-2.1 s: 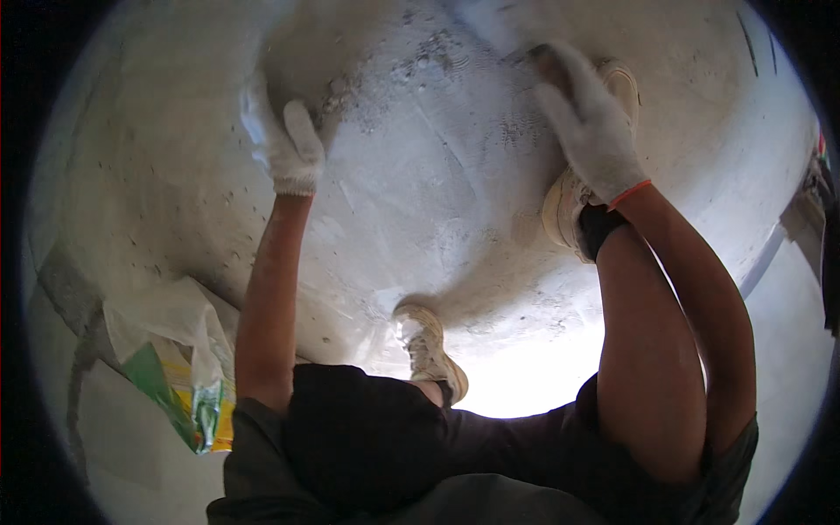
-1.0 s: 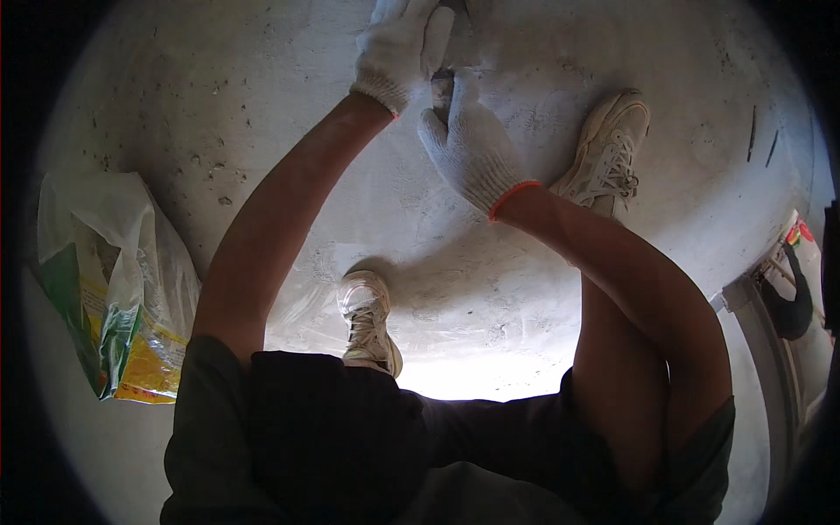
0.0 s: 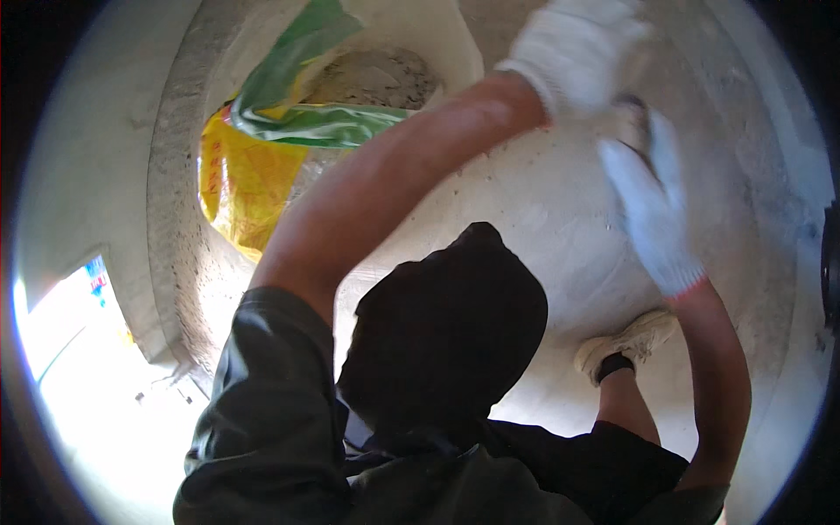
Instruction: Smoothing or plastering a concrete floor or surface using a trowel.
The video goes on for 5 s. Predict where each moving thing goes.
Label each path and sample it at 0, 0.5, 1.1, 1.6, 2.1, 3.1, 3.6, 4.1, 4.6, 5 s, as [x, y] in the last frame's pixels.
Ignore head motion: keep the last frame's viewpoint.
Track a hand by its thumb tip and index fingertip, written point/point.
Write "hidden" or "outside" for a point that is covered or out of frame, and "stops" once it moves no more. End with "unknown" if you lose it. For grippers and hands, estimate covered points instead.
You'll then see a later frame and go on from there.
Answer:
steel trowel with wooden handle: [630, 94] [644, 92] [689, 274] [686, 286] [679, 273] [674, 245] [671, 249] [667, 258] [678, 251] [666, 266]
left hand: [630, 65]/[653, 25] [416, 24]/outside [628, 166]/[644, 143] [607, 260]/[621, 234] [595, 232]/[602, 204] [604, 266]/[615, 244] [595, 261]/[604, 233] unknown
right hand: [606, 143]/[615, 128] [654, 148]/[661, 111] [679, 282]/[692, 269] [681, 290]/[691, 281] [674, 286]/[684, 270] [658, 285]/[667, 271] [654, 284]/[665, 270] [651, 289]/[659, 275] [665, 287]/[673, 276] [650, 304]/[657, 292]

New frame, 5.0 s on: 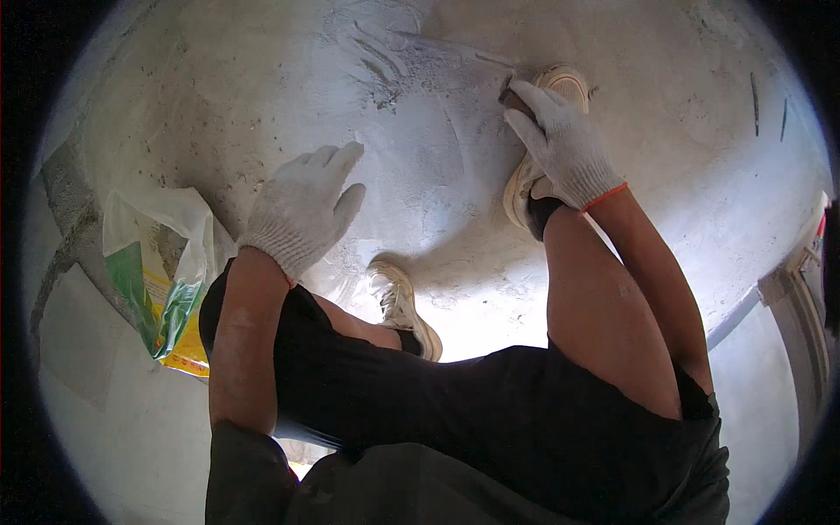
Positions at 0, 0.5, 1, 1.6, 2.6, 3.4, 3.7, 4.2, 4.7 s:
steel trowel with wooden handle: [488, 59] [502, 58] [519, 51] [527, 33] [523, 37] [542, 56] [548, 48] [541, 51] [557, 49]
left hand: [356, 190]/[352, 147] [357, 188]/[355, 148] [362, 191]/[362, 153] [372, 190]/[370, 150] stops
right hand: [514, 118]/[519, 92] [532, 116]/[537, 90] [542, 119]/[548, 88] [553, 100]/[558, 69] [551, 100]/[554, 69] [562, 120]/[564, 94] [561, 102]/[563, 76] [552, 101]/[554, 70] [568, 110]/[569, 81]

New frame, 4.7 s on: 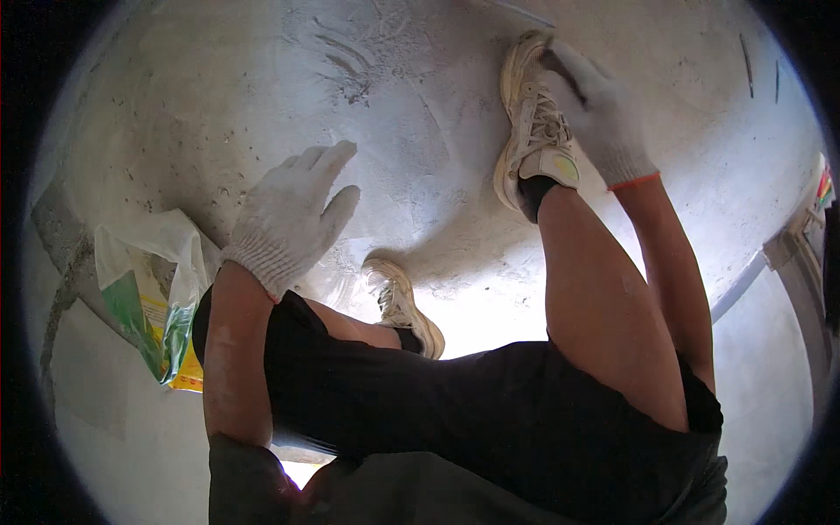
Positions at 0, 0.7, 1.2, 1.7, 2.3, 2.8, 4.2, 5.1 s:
steel trowel with wooden handle: [532, 17] [545, 19] [547, 15] [547, 14] [477, 62] [472, 29] [390, 48] [460, 5]
left hand: [349, 192]/[344, 147] [357, 189]/[353, 143] [367, 183]/[364, 137] [366, 185]/[364, 139] [359, 192]/[356, 145] [365, 189]/[362, 143] [360, 190]/[356, 147] [355, 197]/[348, 151]
right hand: [550, 81]/[549, 50] [574, 85]/[573, 58] [571, 83]/[574, 56] [570, 83]/[574, 59] [516, 125]/[519, 94] [525, 68]/[521, 56] [436, 68]/[433, 61] [481, 29]/[482, 31]

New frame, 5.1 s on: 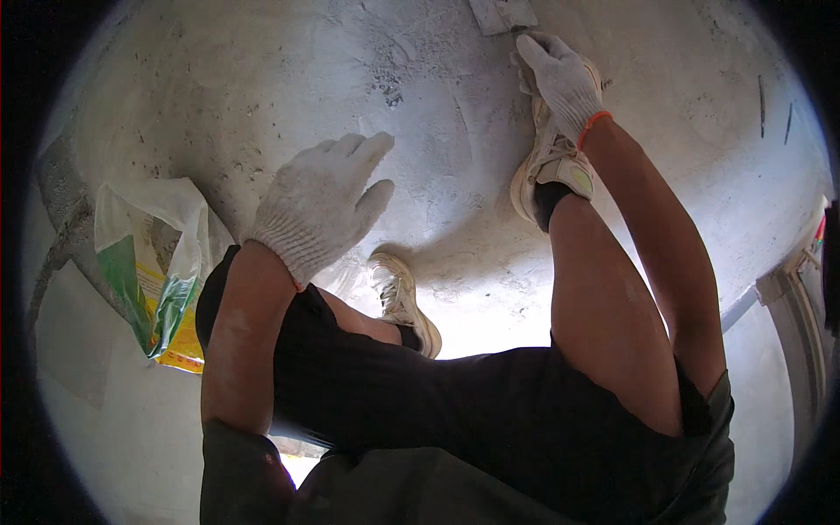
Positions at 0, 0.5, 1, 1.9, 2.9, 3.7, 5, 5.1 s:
steel trowel with wooden handle: [503, 14] [419, 67] [505, 4] [468, 7] [434, 44] [310, 32] [324, 28] [369, 30]
left hand: [383, 187]/[381, 140] [386, 185]/[383, 139] [379, 183]/[376, 139] [519, 63]/[519, 61] [400, 65]/[376, 56] [310, 61]/[284, 72] [341, 65]/[317, 65] [369, 60]/[341, 65]
right hand: [521, 42]/[518, 43] [469, 101]/[463, 83] [535, 23]/[529, 15] [491, 78]/[496, 44] [559, 88]/[559, 72] stops

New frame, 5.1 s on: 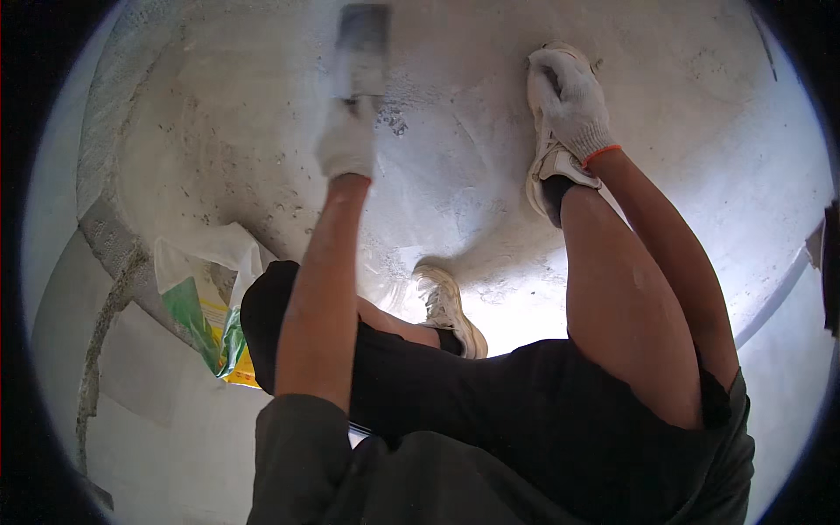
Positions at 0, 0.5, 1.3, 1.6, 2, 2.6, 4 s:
steel trowel with wooden handle: [361, 68] [445, 71] [347, 48] [332, 63] [301, 104] [470, 98] [279, 135]
left hand: [368, 97]/[347, 105] [439, 110]/[429, 116] [360, 66]/[350, 90] [313, 76]/[320, 100] [298, 121]/[318, 133] [450, 138]/[442, 139] [283, 162]/[297, 158]
right hand: [541, 76]/[538, 62] [544, 75]/[542, 59] [540, 75]/[538, 57] [544, 78]/[542, 56] [549, 77]/[545, 57] [547, 72]/[544, 56] [482, 214]/[476, 210]

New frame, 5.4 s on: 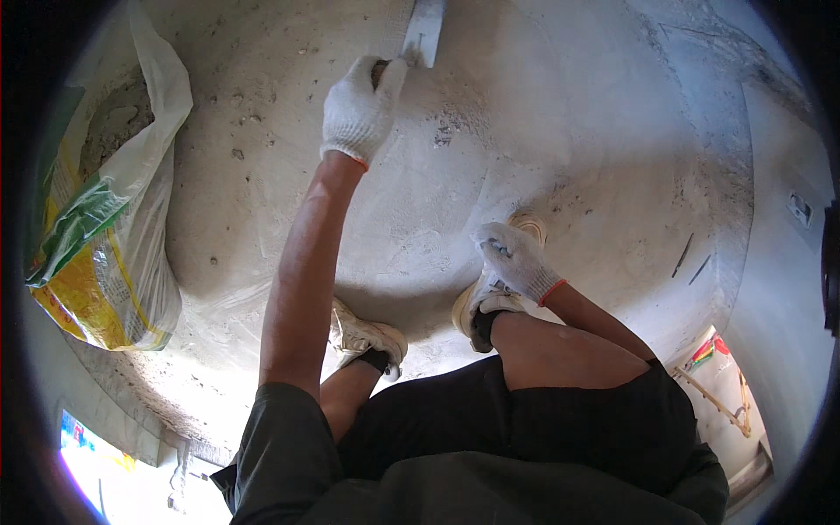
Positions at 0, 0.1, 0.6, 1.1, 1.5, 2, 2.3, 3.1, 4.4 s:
steel trowel with wooden handle: [421, 37] [430, 37] [460, 43] [509, 77] [535, 123] [387, 36] [429, 38] [483, 62] hidden
left hand: [402, 64]/[384, 70] [413, 64]/[392, 68] [444, 71]/[424, 76] [487, 105]/[467, 102] [511, 144]/[492, 138] [375, 66]/[363, 74] [414, 66]/[396, 73] [468, 93]/[446, 92] [331, 294]/[336, 274]
right hand: [483, 247]/[480, 238] [484, 246]/[480, 237] [485, 244]/[479, 235] [484, 244]/[479, 236] [484, 245]/[480, 236] [483, 246]/[479, 235] [485, 244]/[482, 236] [485, 242]/[480, 234] outside

